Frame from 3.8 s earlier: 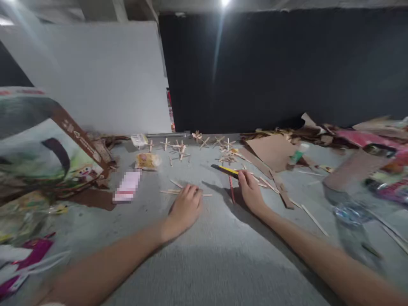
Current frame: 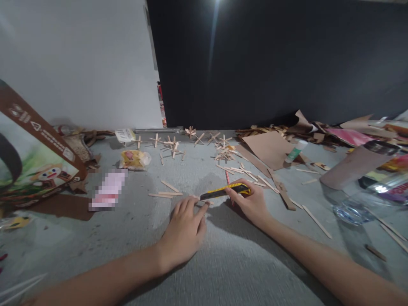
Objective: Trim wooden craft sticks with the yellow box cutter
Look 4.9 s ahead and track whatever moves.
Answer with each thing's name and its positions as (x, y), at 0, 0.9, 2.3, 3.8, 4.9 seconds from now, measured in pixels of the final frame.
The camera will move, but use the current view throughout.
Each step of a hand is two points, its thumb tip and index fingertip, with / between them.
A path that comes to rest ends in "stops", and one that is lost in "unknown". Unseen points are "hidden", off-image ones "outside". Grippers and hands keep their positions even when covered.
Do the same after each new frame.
yellow and black box cutter: (225, 190) (224, 194) (226, 197) (230, 191) (218, 196)
wooden craft stick: (204, 201) (203, 201) (209, 210) (214, 209) (194, 196)
left hand: (200, 218)/(212, 205) (199, 219)/(210, 205) (201, 224)/(219, 215) (201, 225)/(217, 215) (198, 198)/(189, 184)
right hand: (225, 187)/(229, 191) (225, 191)/(228, 193) (225, 191)/(224, 199) (214, 178)/(224, 198) (237, 185)/(225, 199)

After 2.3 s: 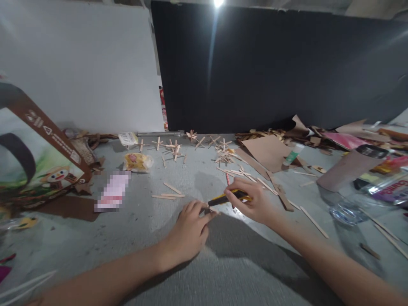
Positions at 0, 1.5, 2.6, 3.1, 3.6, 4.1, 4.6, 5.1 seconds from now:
yellow and black box cutter: (228, 197) (232, 192) (220, 196) (211, 195) (204, 190) (201, 193) (203, 195) (205, 195)
wooden craft stick: (211, 210) (216, 209) (196, 197) (186, 186) (181, 181) stops
left hand: (203, 224)/(221, 215) (203, 225)/(219, 216) (200, 199)/(191, 185) (192, 194)/(186, 178) (185, 187)/(178, 173) (186, 188)/(179, 174) (188, 191)/(183, 172) (188, 191)/(183, 172)
right hand: (227, 192)/(226, 199) (216, 178)/(226, 199) (238, 186)/(227, 199) (226, 202)/(208, 193) (211, 197)/(202, 188) (206, 204)/(195, 190) stops

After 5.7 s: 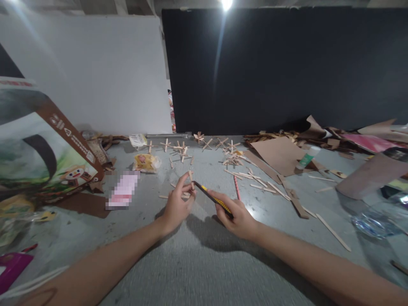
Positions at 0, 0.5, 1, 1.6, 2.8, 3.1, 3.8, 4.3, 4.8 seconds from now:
yellow and black box cutter: (212, 197) (213, 197) (214, 199) (213, 196) (212, 189) stops
red pencil: (237, 189) (237, 189) (237, 189) (237, 189) (228, 181) (218, 180) stops
left hand: (197, 191)/(191, 173) (197, 192)/(192, 174) (198, 195)/(194, 174) (196, 189)/(189, 174) (197, 188)/(189, 175) (200, 191)/(193, 177) (198, 188)/(190, 183) stops
right hand: (216, 207)/(204, 193) (217, 208)/(205, 194) (217, 208)/(205, 195) (218, 203)/(207, 192) (221, 185)/(209, 186) (224, 184)/(211, 185) stops

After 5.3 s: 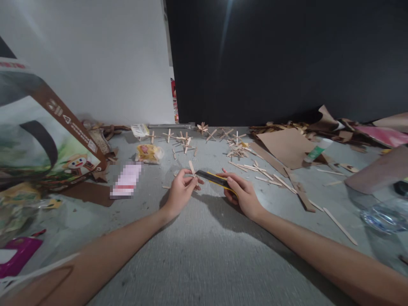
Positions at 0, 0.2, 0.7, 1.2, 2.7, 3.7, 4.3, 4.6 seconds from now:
yellow and black box cutter: (216, 180) (216, 180) (215, 180) (214, 182) (216, 188) (216, 190) stops
right hand: (226, 177)/(216, 179) (226, 178)/(215, 179) (225, 179)/(215, 177) (223, 186)/(213, 180) (220, 193)/(209, 184) (220, 196)/(208, 185) (221, 200)/(210, 188) (220, 199)/(210, 188)

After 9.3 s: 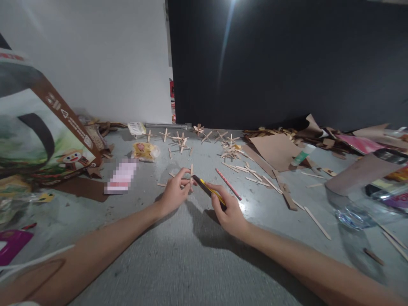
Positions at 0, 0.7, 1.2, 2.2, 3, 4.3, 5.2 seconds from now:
left hand: (195, 182)/(192, 177) (195, 182)/(190, 176) (195, 180)/(190, 175) (195, 179)/(189, 174) (195, 174)/(189, 176) (193, 173)/(192, 177) (195, 178)/(191, 171)

